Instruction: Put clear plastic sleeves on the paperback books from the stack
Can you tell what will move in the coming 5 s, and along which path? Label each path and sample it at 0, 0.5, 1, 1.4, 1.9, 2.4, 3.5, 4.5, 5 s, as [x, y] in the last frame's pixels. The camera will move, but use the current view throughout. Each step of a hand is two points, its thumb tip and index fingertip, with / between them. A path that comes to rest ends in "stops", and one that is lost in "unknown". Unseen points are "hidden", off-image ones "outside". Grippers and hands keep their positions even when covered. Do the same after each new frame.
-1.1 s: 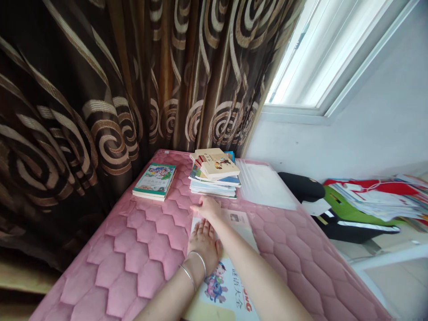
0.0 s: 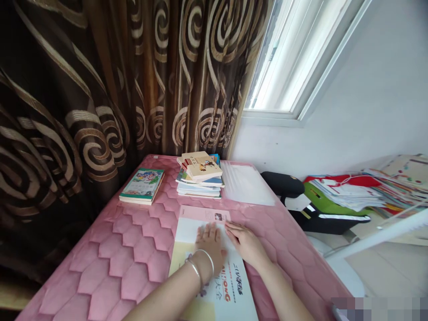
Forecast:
pink paperback book: [211, 263] [209, 262] [208, 262] [208, 262] [209, 263] [209, 264] [208, 263] [205, 256] [206, 259]
right hand: [228, 231]/[221, 227] [229, 223]/[235, 226] [227, 209]/[233, 215] [228, 225]/[235, 222] [226, 208]/[233, 216] unknown

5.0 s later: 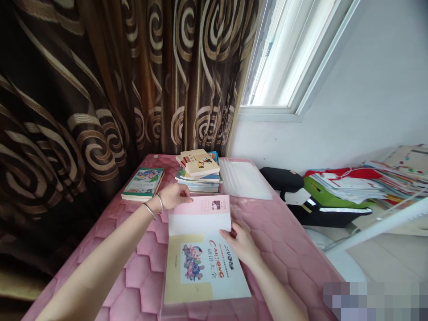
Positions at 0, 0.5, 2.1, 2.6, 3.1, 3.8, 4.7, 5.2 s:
pink paperback book: [204, 250] [202, 248] [217, 243] [216, 243] [216, 243] [218, 247] [206, 236] [204, 237]
clear plastic book sleeve: [202, 236] [201, 236] [195, 239] [202, 240] [210, 242] [218, 247] [206, 236] [204, 237]
left hand: [193, 201]/[188, 200] [186, 195]/[183, 197] [199, 230]/[198, 212] unknown
right hand: [223, 230]/[223, 228] [222, 247]/[222, 237] [194, 225]/[189, 213] unknown

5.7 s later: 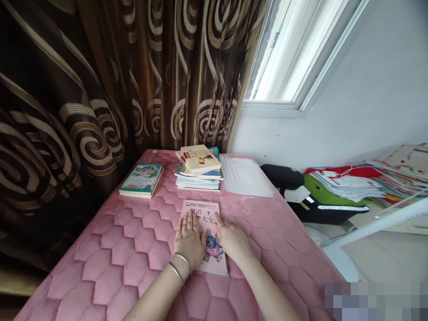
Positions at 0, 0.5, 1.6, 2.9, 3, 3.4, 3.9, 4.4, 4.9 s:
pink paperback book: [203, 235] [204, 233] [202, 233] [202, 232] [201, 232] [204, 233] [205, 235] [207, 228] [204, 225]
clear plastic book sleeve: [203, 235] [204, 233] [202, 233] [202, 232] [201, 232] [204, 233] [205, 235] [207, 228] [204, 225]
left hand: [202, 232]/[195, 215] [211, 214]/[208, 200] [195, 247]/[196, 224] [188, 236]/[189, 217] [190, 233]/[190, 217] [184, 231]/[191, 217] [185, 228]/[188, 216] [196, 220]/[197, 221] [190, 216]/[190, 218]
right hand: [219, 227]/[215, 214] [219, 227]/[215, 214] [219, 227]/[214, 213] [198, 241]/[205, 221] [204, 239]/[213, 221] [197, 218]/[197, 205] [216, 226]/[216, 217] [218, 220]/[225, 208] [216, 218]/[212, 217]

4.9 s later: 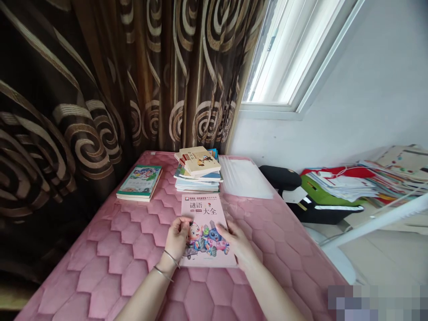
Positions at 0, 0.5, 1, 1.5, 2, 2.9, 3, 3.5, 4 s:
pink paperback book: [205, 230] [206, 217] [204, 232] [203, 241] [204, 241] [206, 240] stops
clear plastic book sleeve: [205, 230] [206, 216] [204, 228] [203, 234] [204, 233] [201, 208] stops
left hand: [191, 220]/[191, 222] [168, 208]/[169, 214] [176, 224]/[176, 220] [178, 222]/[187, 216] [176, 219]/[187, 218] [180, 221]/[179, 209] [180, 221]/[181, 211] [181, 220]/[181, 212] [196, 276]/[201, 235]
right hand: [217, 222]/[213, 221] [223, 235]/[208, 224] [219, 253]/[202, 248] [221, 263]/[205, 263] [217, 245]/[212, 254] [211, 179]/[211, 176] [212, 183]/[209, 178] [224, 245]/[215, 233] [222, 244]/[214, 232]

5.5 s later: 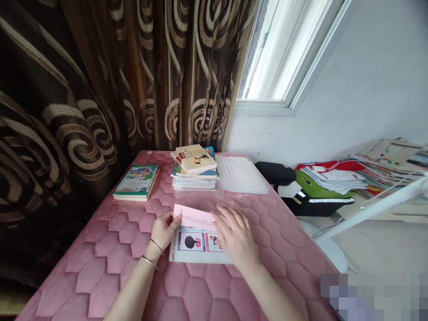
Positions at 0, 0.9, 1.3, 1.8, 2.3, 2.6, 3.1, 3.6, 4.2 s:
left hand: [182, 216]/[181, 219] [166, 200]/[166, 199] [183, 188]/[180, 192] [177, 201]/[177, 204] [182, 212]/[176, 198] [182, 211]/[177, 198] [182, 210]/[177, 196] stops
right hand: [217, 225]/[209, 214] [188, 235]/[182, 221] [189, 234]/[182, 222] [189, 236]/[182, 223] [189, 234]/[182, 221] [191, 232]/[182, 219] [200, 220]/[189, 218] [221, 210]/[230, 197] [221, 209]/[229, 195]

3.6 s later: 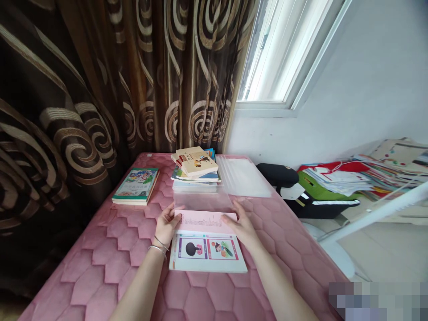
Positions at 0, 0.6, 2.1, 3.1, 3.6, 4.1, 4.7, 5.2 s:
right hand: [223, 215]/[232, 201] [223, 214]/[231, 199] [227, 213]/[230, 202] [227, 213]/[228, 219] [227, 213]/[228, 219] [226, 213]/[229, 221] [227, 216]/[224, 213] [226, 215]/[225, 215]

